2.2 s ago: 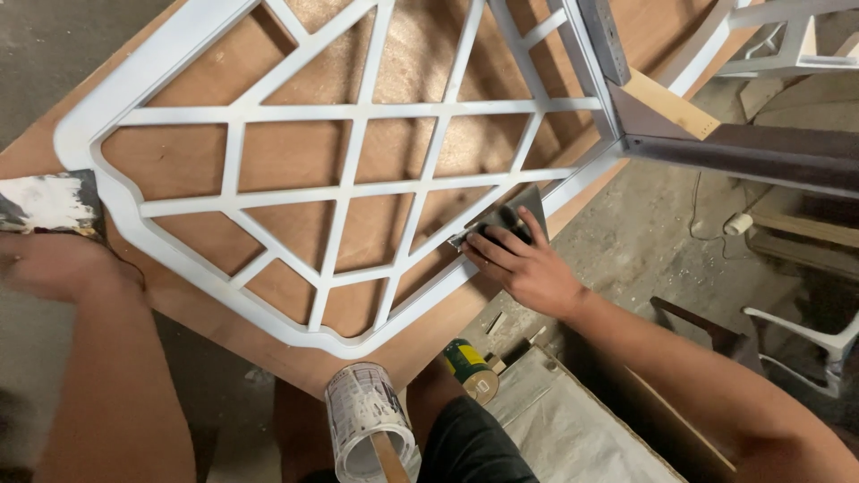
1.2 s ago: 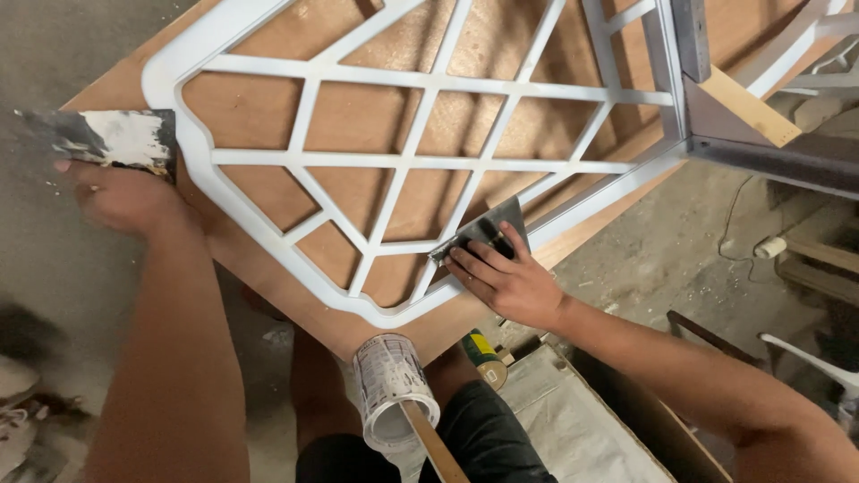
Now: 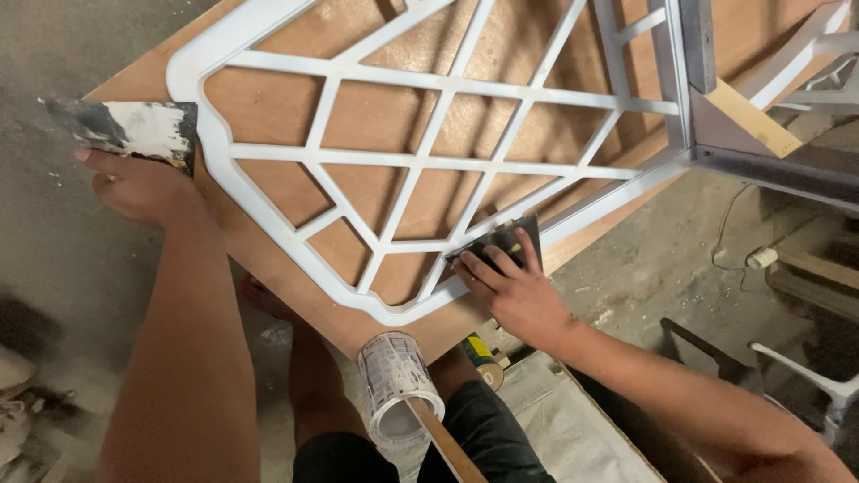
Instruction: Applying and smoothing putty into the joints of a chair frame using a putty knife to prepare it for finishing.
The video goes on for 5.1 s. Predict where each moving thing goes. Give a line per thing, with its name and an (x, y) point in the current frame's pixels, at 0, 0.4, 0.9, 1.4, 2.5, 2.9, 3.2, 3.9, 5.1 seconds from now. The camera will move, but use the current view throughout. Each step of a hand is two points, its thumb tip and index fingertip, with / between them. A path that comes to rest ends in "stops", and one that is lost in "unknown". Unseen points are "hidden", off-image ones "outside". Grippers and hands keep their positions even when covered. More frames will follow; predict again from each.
wide scraper loaded with white putty: (137, 134) (138, 133) (138, 134) (103, 139) (255, 259) (147, 196) (198, 133) (171, 137) (191, 141)
dark steel putty knife: (502, 244) (513, 239) (510, 248) (486, 230) (313, 290) (397, 276) (426, 276) (498, 247) (429, 251)
left hand: (79, 156)/(115, 158) (79, 157)/(113, 158) (78, 157)/(113, 159) (52, 151)/(120, 144) (240, 284)/(277, 281) (75, 213)/(111, 219) (111, 143)/(115, 130) (93, 152)/(120, 158) (106, 151)/(80, 137)
right hand: (493, 278)/(457, 260) (500, 271)/(467, 254) (508, 280)/(462, 254) (518, 270)/(483, 233) (349, 306)/(268, 285) (433, 302)/(382, 275) (429, 303)/(396, 283) (486, 275)/(461, 259) (422, 280)/(393, 270)

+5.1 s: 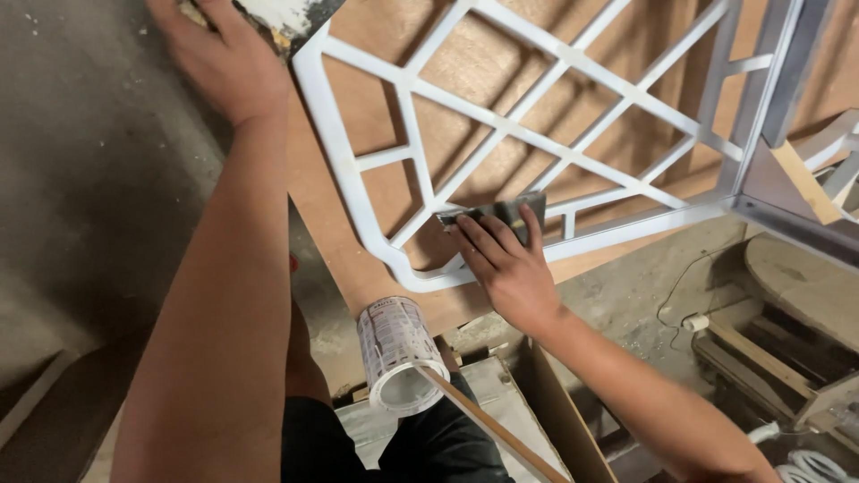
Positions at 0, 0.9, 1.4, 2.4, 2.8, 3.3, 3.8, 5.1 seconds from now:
wide scraper loaded with white putty: (282, 19) (294, 21) (298, 26) (287, 8) outside outside (275, 6) (268, 2)
dark steel putty knife: (499, 219) (493, 211) (481, 206) (473, 159) (537, 194) (511, 210) (466, 226) (473, 302)
left hand: outside outside (216, 1)/outside outside outside/(197, 9) outside outside outside/(196, 8)
right hand: (481, 247)/(457, 228) (470, 241)/(445, 221) (452, 233)/(435, 211) (444, 194)/(426, 170) (515, 227)/(494, 197) (487, 249)/(469, 224) (479, 263)/(457, 245) (443, 277)/(441, 192)

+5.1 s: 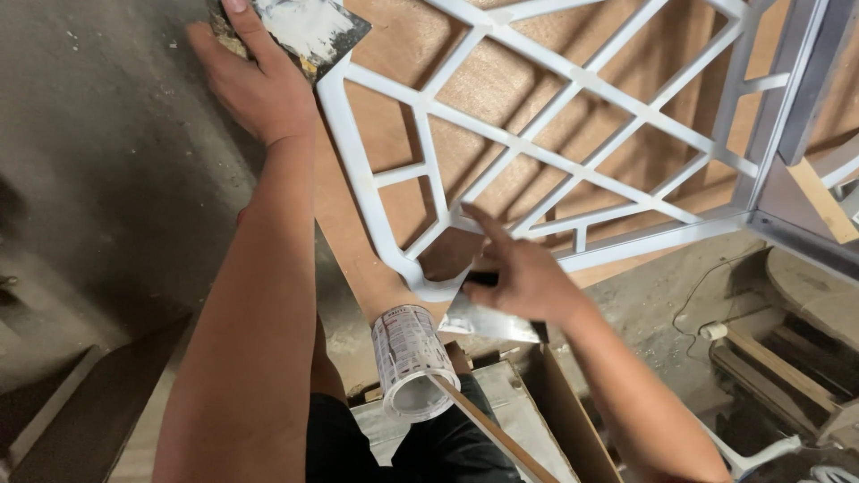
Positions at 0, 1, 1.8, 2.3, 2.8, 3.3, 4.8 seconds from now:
wide scraper loaded with white putty: (302, 34) (288, 24) (211, 479) outside outside outside outside
dark steel putty knife: (490, 315) (651, 351) (722, 461) outside outside outside outside
left hand: (228, 13)/(235, 39) (212, 0)/(222, 28) outside/(186, 463) outside outside outside outside
right hand: (461, 291)/(460, 208) (644, 324)/(629, 253) (726, 449)/(772, 356) outside outside outside outside

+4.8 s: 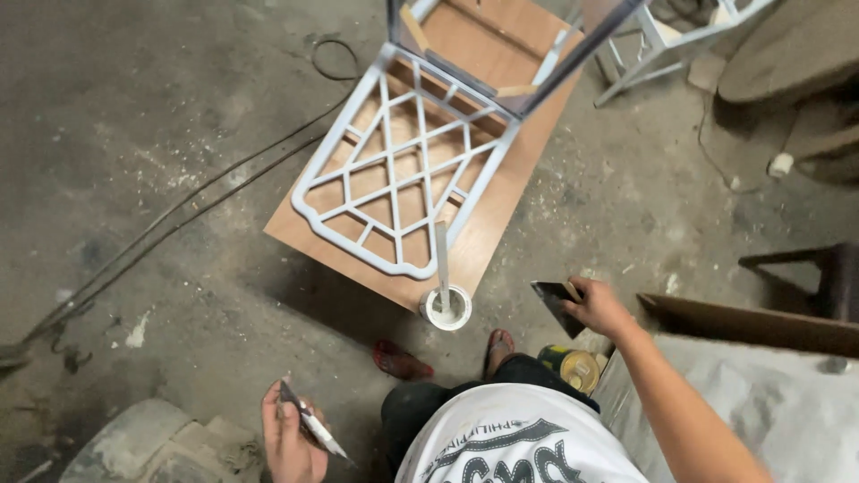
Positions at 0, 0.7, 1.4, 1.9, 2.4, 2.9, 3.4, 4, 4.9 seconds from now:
wide scraper loaded with white putty: (313, 423) (496, 380) (543, 321) (542, 234) (642, 76) (728, 42) (620, 189) (619, 204) (547, 187)
dark steel putty knife: (560, 303) (648, 392) (671, 355) (662, 216) (670, 201) (675, 134) (643, 131) (657, 54) outside
left hand: (284, 404)/(285, 389) (473, 326)/(500, 345) (527, 269)/(548, 291) (511, 176)/(535, 206) (628, 34)/outside (698, 18)/(677, 0) (576, 155)/(576, 164) (568, 172)/(574, 184) (509, 191)/(515, 175)
right hand: (567, 307)/(567, 301) (650, 396)/(654, 396) (674, 359)/(674, 349) (670, 225)/(667, 216) (672, 203)/(669, 197) (678, 134)/(676, 132) (648, 132)/(647, 127) (668, 52)/(653, 41) outside

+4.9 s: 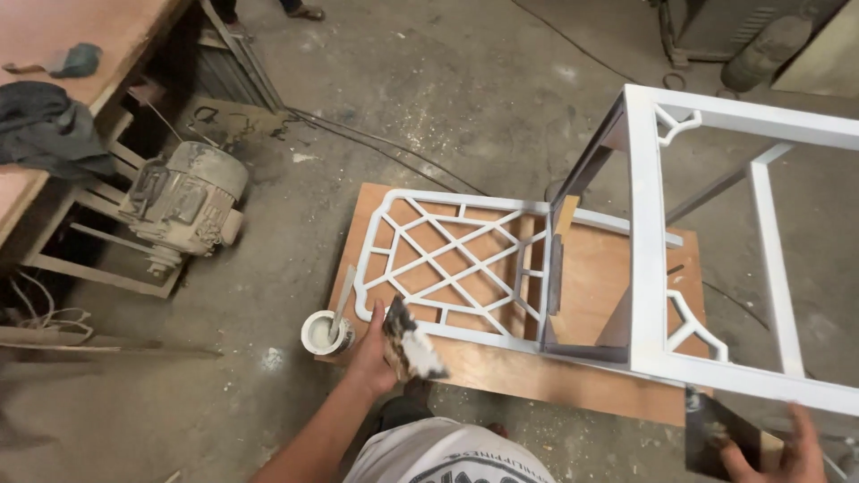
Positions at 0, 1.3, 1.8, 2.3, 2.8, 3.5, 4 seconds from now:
wide scraper loaded with white putty: (409, 346) (617, 336) (495, 355) (483, 360) (472, 362) (461, 357) (452, 348)
dark steel putty knife: (722, 436) (655, 433) (752, 425) (723, 425) (694, 390) (749, 424) (714, 465)
left hand: (380, 300)/(415, 315) (609, 314)/(613, 303) (486, 346)/(489, 338) (477, 348)/(478, 337) (470, 350)/(467, 336) (459, 346)/(455, 333) (450, 335)/(449, 331)
right hand: (717, 443)/(772, 413) (682, 463)/(655, 406) (747, 465)/(763, 458) (742, 463)/(728, 400) (732, 447)/(690, 375) (747, 468)/(738, 396) (717, 476)/(726, 456)

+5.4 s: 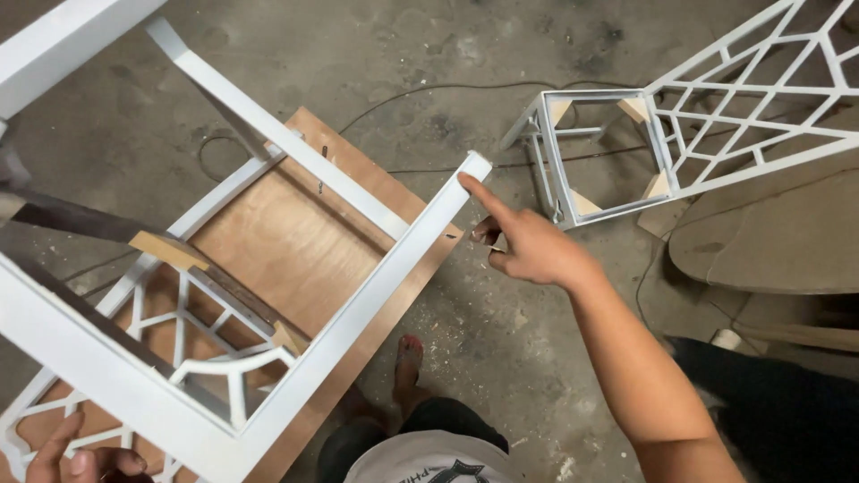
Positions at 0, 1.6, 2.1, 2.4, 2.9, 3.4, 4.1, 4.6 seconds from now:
dark steel putty knife: (489, 239) (500, 198) (503, 172) (501, 175) (515, 212) (490, 185) (476, 207) (468, 294)
left hand: (75, 454)/(80, 421) (152, 446)/(146, 437) unknown
right hand: (497, 259)/(462, 176) (547, 208)/(500, 197) (542, 164)/(485, 161) (540, 168)/(482, 163) (561, 211)/(502, 205) (522, 218)/(482, 165) (520, 229)/(466, 192) (505, 319)/(463, 226)

